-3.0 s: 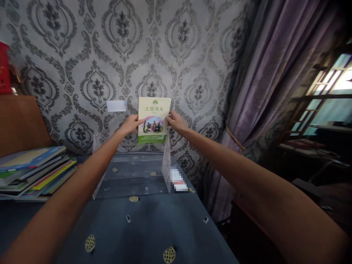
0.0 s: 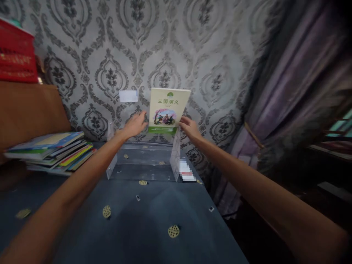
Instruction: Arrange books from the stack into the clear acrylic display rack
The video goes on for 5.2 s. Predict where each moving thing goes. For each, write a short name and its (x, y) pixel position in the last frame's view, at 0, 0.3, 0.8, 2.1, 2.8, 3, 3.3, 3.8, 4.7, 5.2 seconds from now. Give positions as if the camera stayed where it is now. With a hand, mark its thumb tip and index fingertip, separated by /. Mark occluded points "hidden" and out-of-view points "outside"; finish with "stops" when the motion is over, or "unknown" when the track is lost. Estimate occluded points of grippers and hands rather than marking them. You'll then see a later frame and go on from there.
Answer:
blue fairy tale book: (48, 141) (48, 141) hidden (48, 164) (77, 211) (96, 219) (129, 230) (134, 232) (133, 233) (140, 214)
left hand: (147, 124)/(148, 115) (114, 140)/(116, 130) unknown
right hand: (179, 124)/(175, 119) (180, 134)/(178, 127) (167, 171)/(163, 170) (152, 201)/(150, 204) (152, 204)/(149, 206) (152, 204)/(148, 205) (156, 203)/(151, 203) (149, 217)/(144, 206) (157, 205)/(152, 205) (167, 190)/(157, 206)

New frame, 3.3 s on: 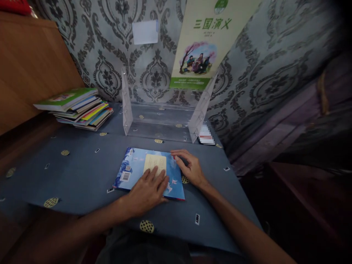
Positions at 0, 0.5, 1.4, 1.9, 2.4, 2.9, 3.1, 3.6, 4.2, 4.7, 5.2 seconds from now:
blue fairy tale book: (150, 173) (154, 174) (153, 175) (161, 162) (168, 155) (164, 170) (163, 170) (161, 170) stops
left hand: (164, 197)/(167, 177) (142, 165)/(141, 154) (148, 201)/(154, 179) (146, 174)/(150, 173) (142, 141)/(142, 148) (149, 158)/(142, 165) (147, 155)/(140, 162) (149, 148)/(152, 145) stops
right hand: (175, 156)/(169, 157) (166, 167)/(161, 159) (174, 159)/(169, 158) (188, 147)/(174, 160) (191, 151)/(180, 153) (176, 157)/(177, 159) (174, 157)/(177, 160) (169, 155)/(165, 154) (172, 154)/(168, 147) (174, 155)/(169, 149) (178, 165)/(170, 158)

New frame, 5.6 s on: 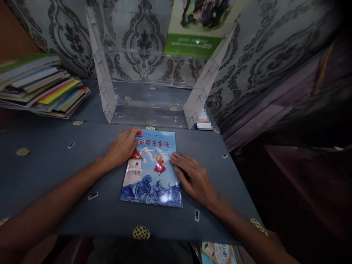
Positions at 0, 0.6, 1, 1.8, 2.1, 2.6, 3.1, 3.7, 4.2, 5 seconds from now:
left hand: (137, 140)/(141, 133) (136, 140)/(141, 133) (133, 137)/(139, 132) (135, 139)/(140, 132) (135, 140)/(140, 132) (134, 139)/(138, 130) (135, 138)/(139, 130) (163, 172)/(179, 169) (153, 159)/(162, 155) (144, 151)/(148, 144)
right hand: (176, 168)/(166, 162) (163, 191)/(154, 185) (129, 189)/(123, 177) (129, 184)/(123, 173) (136, 166)/(131, 154) (137, 145)/(135, 136) (172, 139)/(165, 133) (175, 137)/(166, 133) (170, 142)/(164, 138) (162, 223)/(154, 200)

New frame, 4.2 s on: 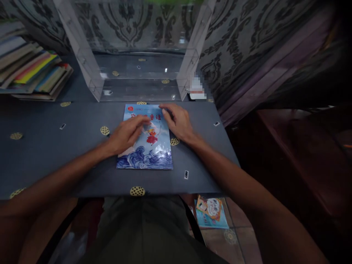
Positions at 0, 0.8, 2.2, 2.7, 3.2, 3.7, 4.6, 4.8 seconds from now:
blue fairy tale book: (145, 136) (143, 136) (124, 129) (126, 128) (126, 128) (127, 130) (133, 134) (134, 133)
left hand: (144, 130)/(152, 126) (135, 125)/(140, 119) (154, 137)/(153, 128) (152, 135)/(153, 130) (153, 136)/(153, 129) (126, 123)/(128, 116) (117, 132)/(114, 132) (117, 134)/(114, 134)
right hand: (160, 112)/(154, 110) (155, 183)/(148, 165) (175, 114)/(166, 117) (174, 117)/(166, 118) (177, 119)/(167, 119) (165, 134)/(159, 137) (153, 110)/(147, 106) (152, 112)/(148, 107)

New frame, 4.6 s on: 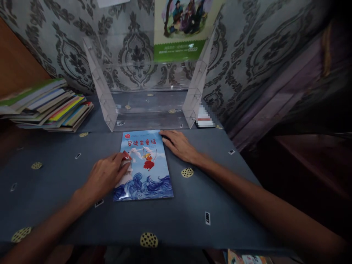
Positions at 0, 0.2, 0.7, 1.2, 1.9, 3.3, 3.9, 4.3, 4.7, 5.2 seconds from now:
blue fairy tale book: (143, 164) (144, 163) (144, 162) (148, 163) (146, 163) (142, 164) (141, 163) (141, 162) (144, 161) (151, 139)
left hand: (127, 162)/(125, 162) (128, 164)/(124, 164) (162, 196)/(161, 182) (162, 194)/(163, 182) (163, 197)/(162, 182) (128, 146)/(126, 136) (123, 142)/(122, 134) (126, 144)/(130, 138) (127, 142)/(130, 136) (124, 118)/(129, 118)
right hand: (163, 140)/(157, 135) (162, 141)/(157, 136) (163, 149)/(158, 141) (180, 163)/(167, 158) (174, 204)/(167, 203) (158, 189)/(155, 151) (164, 199)/(157, 154) (162, 188)/(158, 154) (166, 161)/(167, 141) (180, 134)/(171, 128)

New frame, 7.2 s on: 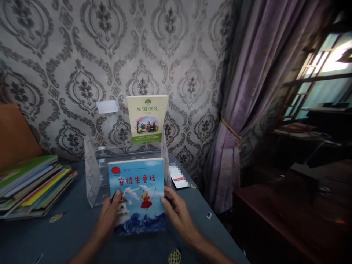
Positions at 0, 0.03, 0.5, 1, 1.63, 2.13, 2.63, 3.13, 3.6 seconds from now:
blue fairy tale book: (138, 197) (139, 194) (143, 139) (148, 91) (146, 108) (144, 107) (147, 112) (146, 116) (143, 120)
left hand: (120, 189)/(121, 198) (121, 185)/(122, 194) (131, 131)/(134, 142) unknown
right hand: (161, 197)/(154, 191) (162, 193)/(154, 187) (164, 138)/(159, 136) (165, 96)/(165, 94) (163, 110)/(164, 107) (161, 110)/(161, 107) (162, 114)/(163, 112) (163, 121)/(161, 119) (161, 123)/(158, 116)

